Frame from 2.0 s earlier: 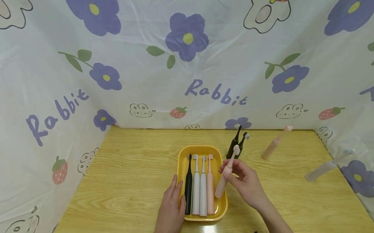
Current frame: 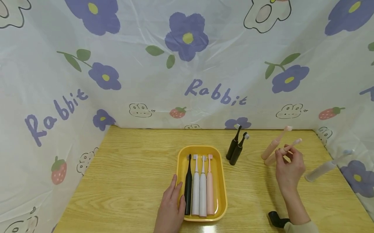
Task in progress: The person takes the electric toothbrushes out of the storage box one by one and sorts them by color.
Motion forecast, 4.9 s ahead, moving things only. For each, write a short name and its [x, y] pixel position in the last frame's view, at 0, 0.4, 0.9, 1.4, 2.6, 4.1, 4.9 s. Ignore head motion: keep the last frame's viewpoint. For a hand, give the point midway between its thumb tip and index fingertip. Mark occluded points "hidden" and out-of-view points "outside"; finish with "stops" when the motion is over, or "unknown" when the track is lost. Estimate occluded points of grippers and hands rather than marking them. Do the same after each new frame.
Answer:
white electric toothbrush: [196, 186] [196, 186] [196, 186] [196, 186] [196, 186] [195, 186] [208, 177]
right hand: [275, 148] [272, 148] [271, 147] [272, 145] [197, 157] [183, 169] [202, 166]

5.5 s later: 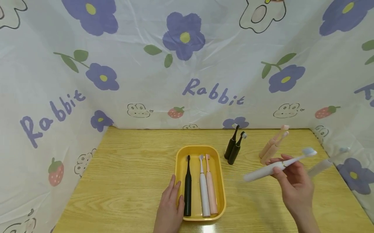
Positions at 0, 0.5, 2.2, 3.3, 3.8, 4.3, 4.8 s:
white electric toothbrush: [273, 168] [331, 174] [326, 173] stops
pink electric toothbrush: [210, 186] [210, 186] [210, 186] [210, 186] [210, 186] [208, 186] [202, 187]
right hand: [270, 161] [328, 164] unknown

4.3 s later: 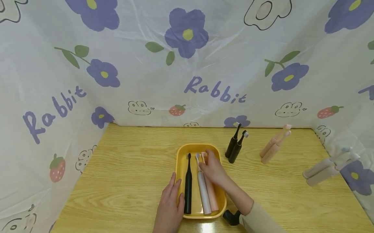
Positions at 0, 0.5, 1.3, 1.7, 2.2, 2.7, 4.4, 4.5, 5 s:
pink electric toothbrush: [209, 183] [203, 184] [204, 183] [214, 179] [258, 162] [283, 159] [278, 156] stops
right hand: [198, 154] [191, 158] [191, 169] [204, 167] [251, 153] [280, 149] [274, 147] [274, 148] [277, 148]

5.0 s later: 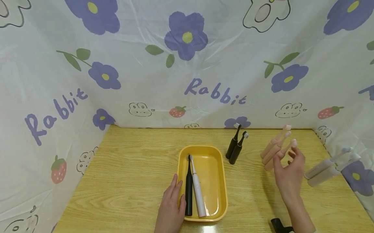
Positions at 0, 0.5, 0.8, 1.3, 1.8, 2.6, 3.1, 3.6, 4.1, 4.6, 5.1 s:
white electric toothbrush: [197, 186] [197, 186] [197, 186] [197, 186] [197, 186] [200, 189] [206, 180] [218, 171] [236, 164] [264, 167] [294, 179]
right hand: [277, 149] [274, 147] [236, 153] [193, 165] [189, 168] [186, 176] [195, 168] [209, 161] [228, 155] [256, 157] [287, 167]

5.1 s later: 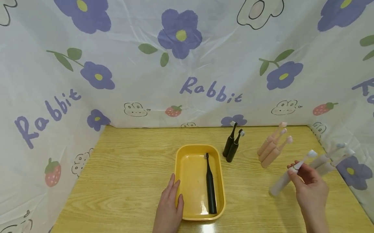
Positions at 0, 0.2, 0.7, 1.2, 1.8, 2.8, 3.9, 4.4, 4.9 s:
white electric toothbrush: [290, 175] [302, 176] [321, 176] [330, 178] stops
black electric toothbrush: [210, 184] [210, 184] [210, 184] [210, 184] [210, 184] [210, 184] [210, 184] [199, 187] [192, 189]
right hand: [284, 164] [297, 165] [315, 165] [328, 169] [331, 167] [333, 163] [198, 164] [190, 169] [184, 176]

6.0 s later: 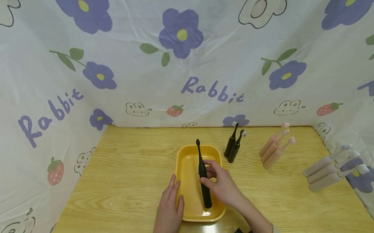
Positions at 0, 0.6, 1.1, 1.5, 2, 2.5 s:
black electric toothbrush: [203, 176] [224, 165] [246, 158] [248, 156] [243, 153] hidden
right hand: [195, 169] [217, 161] [237, 156] [241, 154] [235, 151] unknown

